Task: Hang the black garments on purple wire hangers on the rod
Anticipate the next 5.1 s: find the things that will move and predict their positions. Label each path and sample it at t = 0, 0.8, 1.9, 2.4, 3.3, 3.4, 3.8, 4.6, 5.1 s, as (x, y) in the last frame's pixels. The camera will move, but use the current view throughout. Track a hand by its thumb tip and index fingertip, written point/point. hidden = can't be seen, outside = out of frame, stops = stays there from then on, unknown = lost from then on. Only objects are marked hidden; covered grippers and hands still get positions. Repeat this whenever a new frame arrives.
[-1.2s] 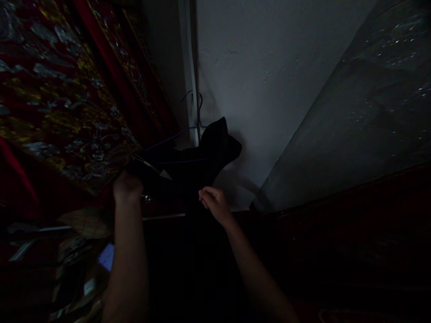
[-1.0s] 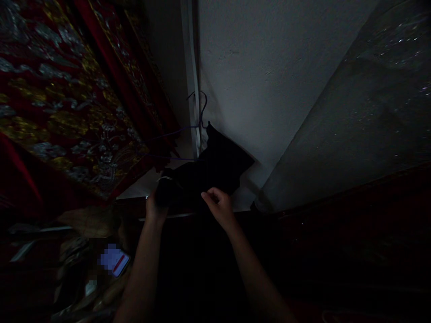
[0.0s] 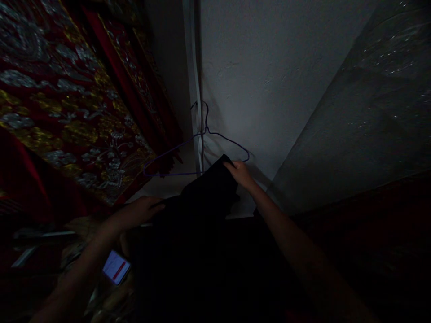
black short-sleeved garment: (192, 229) (211, 224) (210, 214) (207, 208) (167, 236) (169, 234) (195, 194) (199, 199) (200, 203)
purple wire hanger: (200, 153) (206, 151) (204, 149) (201, 147) (162, 191) (163, 186) (191, 129) (195, 144) (195, 144)
left hand: (166, 206)/(166, 203) (167, 151)/(175, 148) (169, 147)/(175, 149) (163, 150)/(166, 149) (162, 202)/(167, 201) unknown
right hand: (222, 162)/(230, 171) (261, 169)/(267, 150) unknown

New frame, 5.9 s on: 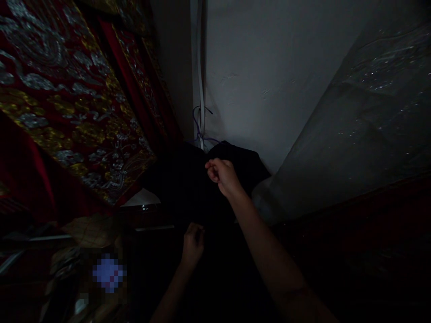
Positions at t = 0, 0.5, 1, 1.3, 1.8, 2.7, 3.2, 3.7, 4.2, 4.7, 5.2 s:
black short-sleeved garment: (200, 206) (202, 207) (200, 211) (201, 212) (188, 214) (214, 240) (197, 220) (202, 220) (200, 218) (209, 212) (207, 209)
purple wire hanger: (201, 146) (201, 146) (201, 146) (201, 146) (201, 146) (201, 146) (201, 146) (201, 146) (206, 156) (203, 149) (202, 145)
left hand: (203, 229)/(206, 232) (198, 161)/(202, 160) (195, 162)/(197, 165) (197, 159)/(197, 164) (147, 201)/(154, 204) (199, 232)/(200, 228) (164, 199)/(159, 205) unknown
right hand: (210, 164)/(206, 171) (206, 165)/(202, 175) (202, 169)/(201, 179) (204, 168)/(202, 179) (204, 209)/(202, 220) (221, 195)/(224, 198) (224, 167)/(229, 176) (229, 165)/(239, 174) (234, 171)/(230, 174) unknown

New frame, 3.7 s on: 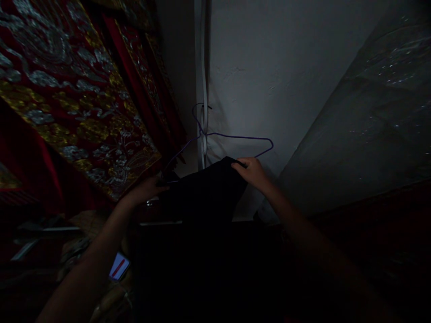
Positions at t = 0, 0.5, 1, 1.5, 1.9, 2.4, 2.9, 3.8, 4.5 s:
black short-sleeved garment: (204, 217) (202, 215) (211, 209) (209, 206) (219, 203) (196, 227) (219, 200) (215, 207) (201, 203)
purple wire hanger: (209, 153) (208, 154) (204, 146) (203, 143) (189, 139) (186, 194) (228, 136) (207, 155) (205, 152)
right hand: (232, 163)/(242, 172) (236, 169)/(232, 172) unknown

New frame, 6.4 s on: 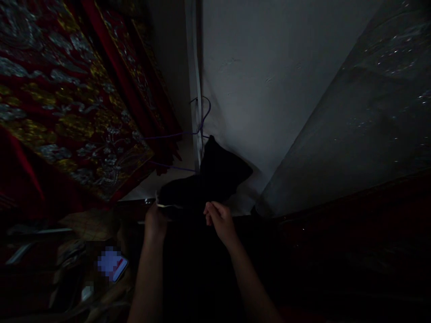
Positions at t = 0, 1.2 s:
black short-sleeved garment: (197, 215) (185, 232)
left hand: (159, 195)/(163, 201) (169, 212)/(164, 214)
right hand: (207, 202)/(205, 214) (217, 166)/(214, 169)

